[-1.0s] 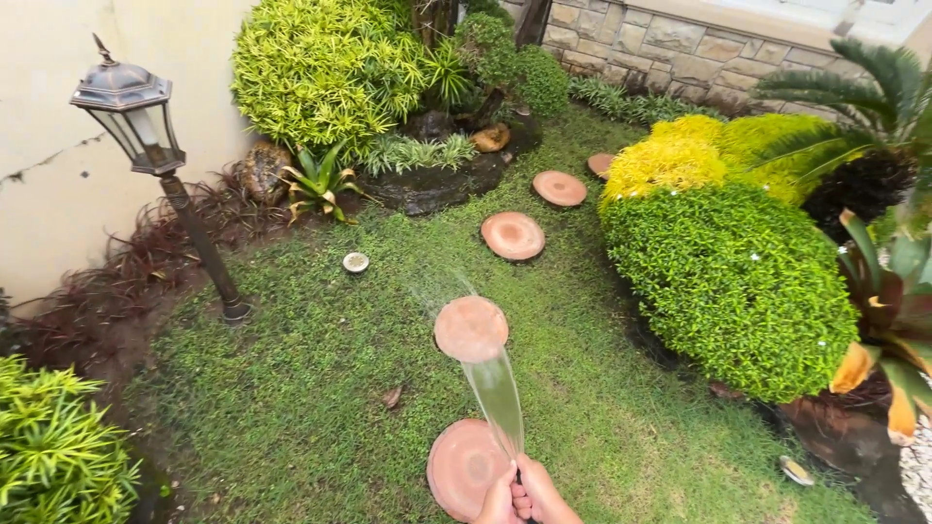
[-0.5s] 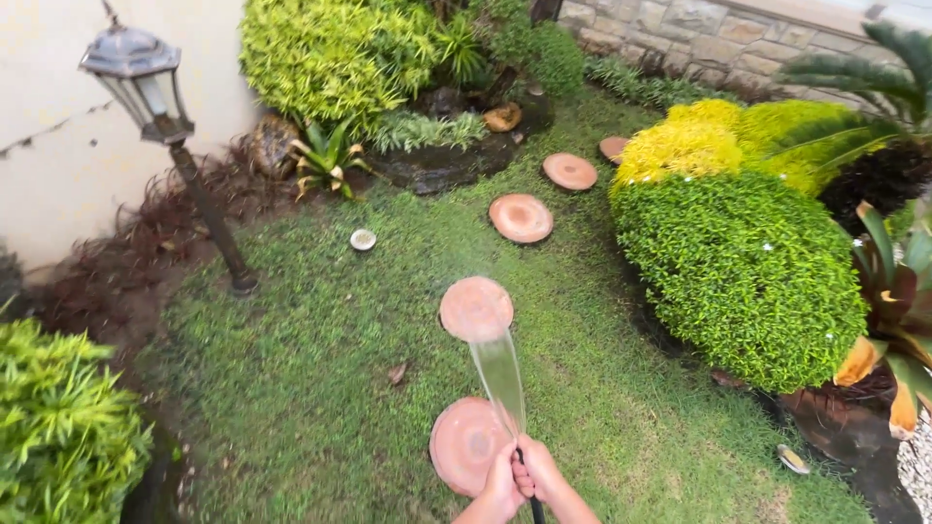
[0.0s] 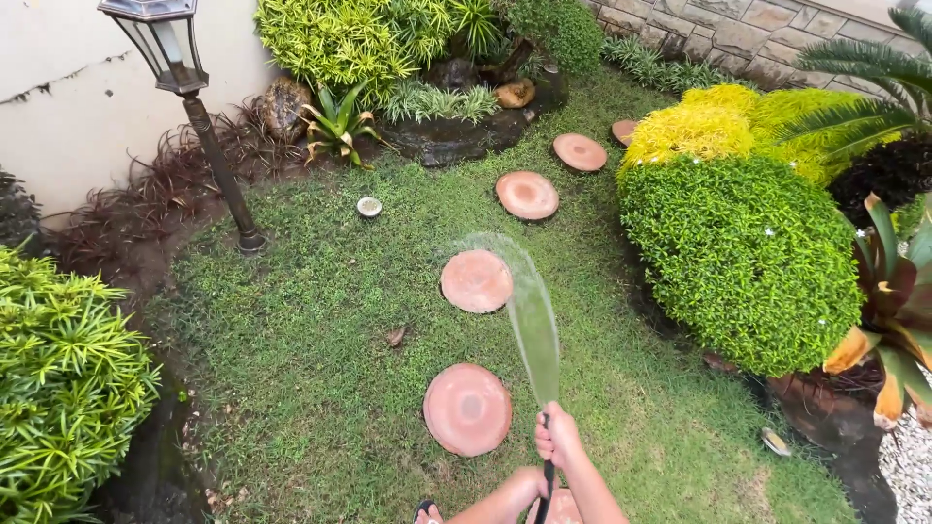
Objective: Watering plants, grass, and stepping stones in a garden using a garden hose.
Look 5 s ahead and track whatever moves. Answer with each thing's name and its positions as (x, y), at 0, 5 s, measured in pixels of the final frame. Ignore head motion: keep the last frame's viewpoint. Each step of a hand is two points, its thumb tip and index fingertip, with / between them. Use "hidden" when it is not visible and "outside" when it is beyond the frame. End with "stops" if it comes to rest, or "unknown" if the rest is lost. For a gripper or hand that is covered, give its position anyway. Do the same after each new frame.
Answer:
blue garden hose: (549, 472) outside
right hand: (543, 407)/(544, 423) (418, 523)/outside

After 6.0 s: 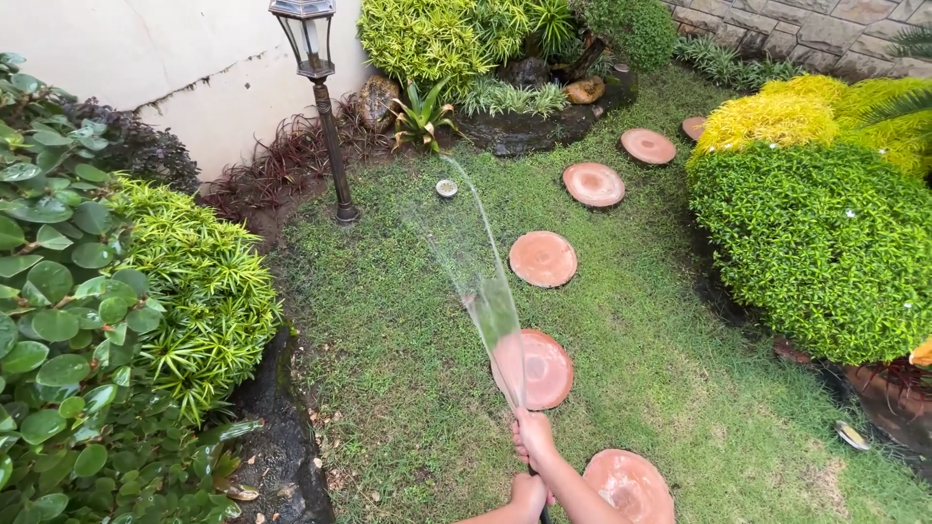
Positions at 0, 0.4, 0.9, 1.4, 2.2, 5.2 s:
blue garden hose: (533, 472) (541, 474) (542, 474) (546, 473) (554, 514) (551, 482)
right hand: (516, 413)/(514, 430) (538, 408)/(532, 430) (543, 407)/(532, 428) (555, 411)/(543, 425) (553, 412)/(543, 426) (530, 385)/(524, 406)

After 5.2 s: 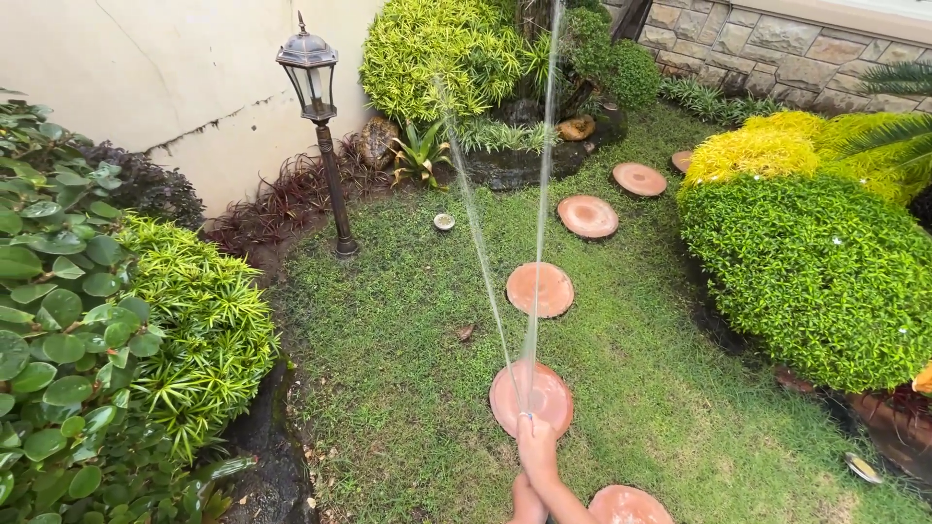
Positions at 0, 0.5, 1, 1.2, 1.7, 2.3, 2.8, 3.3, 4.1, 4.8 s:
blue garden hose: (549, 518) (544, 516) (549, 514) (556, 510) (566, 507) (558, 482) (572, 512) (587, 485) (598, 472) (599, 464)
right hand: (526, 417)/(520, 439) (517, 419)/(511, 442) (528, 413)/(524, 433) (547, 408)/(535, 428) (549, 414)/(539, 433) (564, 418)/(556, 434) (564, 409)/(551, 427) (572, 367)/(569, 388) (584, 333)/(581, 355) (585, 327)/(581, 347)

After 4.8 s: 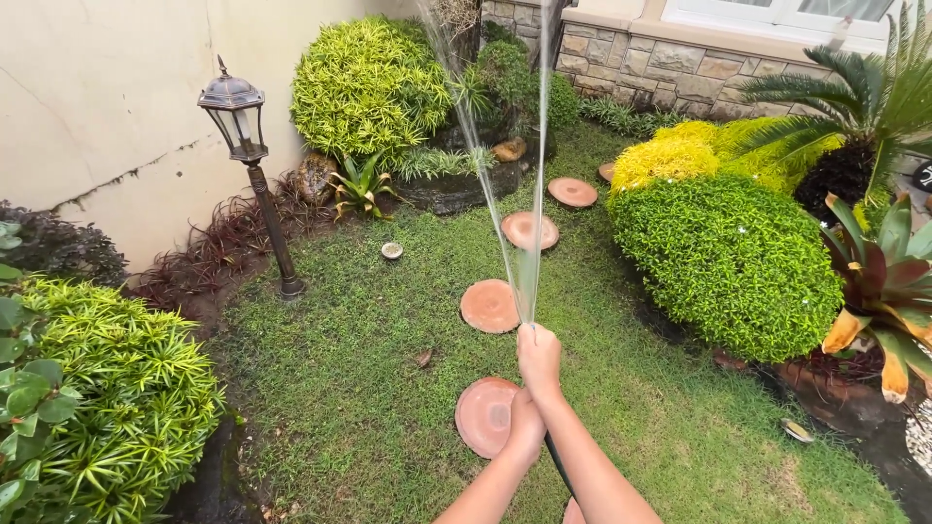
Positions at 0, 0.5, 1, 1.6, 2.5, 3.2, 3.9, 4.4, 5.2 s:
blue garden hose: (558, 463) (556, 459) (555, 471) (528, 482) outside outside outside outside outside
left hand: (543, 417)/(549, 422) (544, 419)/(550, 425) (543, 427)/(548, 433) (536, 492)/(539, 498) outside outside outside outside outside
right hand: (526, 332)/(525, 351) (522, 332)/(521, 352) (511, 344)/(517, 362) (502, 412)/(508, 441) (527, 475)/(518, 490) (532, 512)/(530, 522) (541, 499)/(536, 510) (544, 506)/(540, 511) outside

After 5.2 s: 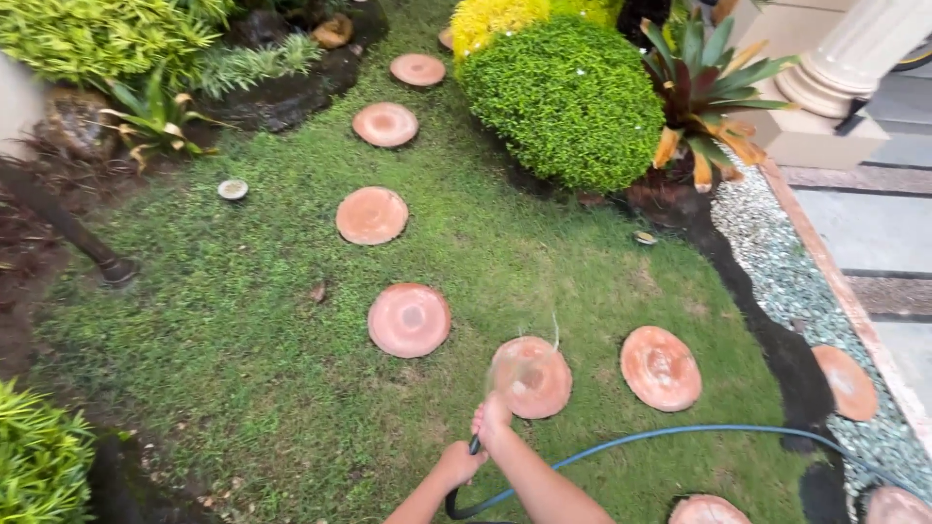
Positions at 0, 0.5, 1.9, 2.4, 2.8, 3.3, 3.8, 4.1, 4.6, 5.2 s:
blue garden hose: (475, 445) (520, 458) (627, 496) (630, 455) (635, 458) (640, 462) (645, 469) (651, 479) (669, 494) (672, 496)
left hand: (488, 452)/(477, 464) (531, 468)/(521, 476) (642, 512)/(641, 522) (645, 467)/(643, 477) (649, 468)/(644, 477) (653, 472)/(648, 482) (655, 481)/(651, 491) (664, 491)/(655, 500) (680, 511)/(673, 517) (686, 514)/(677, 513)
right hand: (491, 395)/(484, 404) (531, 412)/(529, 418) (649, 469)/(652, 478) (625, 397)/(627, 408) (642, 402)/(642, 411) (645, 406)/(647, 415) (657, 417)/(659, 425) (669, 427)/(669, 436) (700, 455)/(692, 457) (695, 450)/(695, 455)

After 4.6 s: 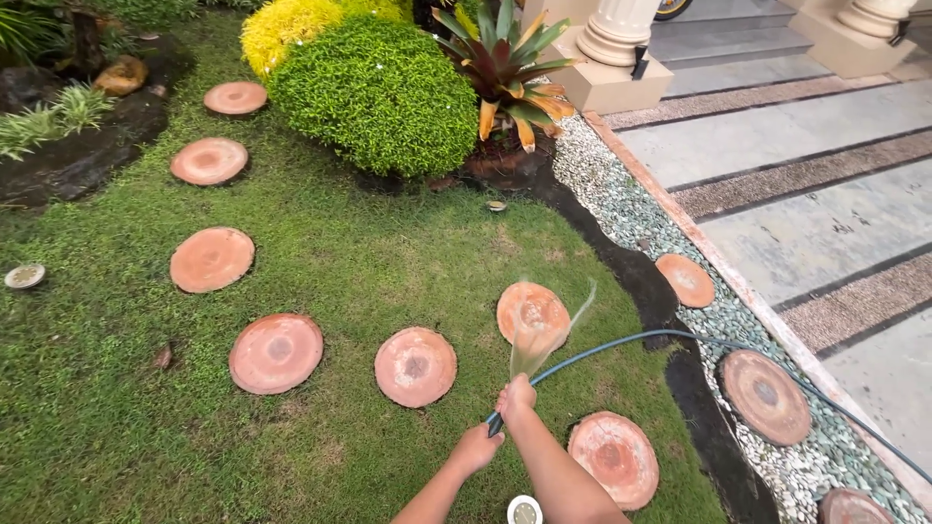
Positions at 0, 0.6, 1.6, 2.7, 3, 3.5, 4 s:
blue garden hose: (495, 424) (495, 424) (498, 427) (496, 441) (496, 442) (481, 466) (458, 484)
left hand: (503, 435)/(501, 442) (503, 435)/(502, 438) (506, 439)/(504, 447) (503, 448)/(495, 457) (503, 450)/(496, 459) (497, 473)/(498, 482) (480, 469)/(488, 472)
right hand: (518, 379)/(509, 384) (511, 377)/(508, 381) (519, 384)/(514, 388) (532, 407)/(527, 410) (533, 404)/(522, 406) (453, 419)/(459, 428) (417, 465)/(426, 476)

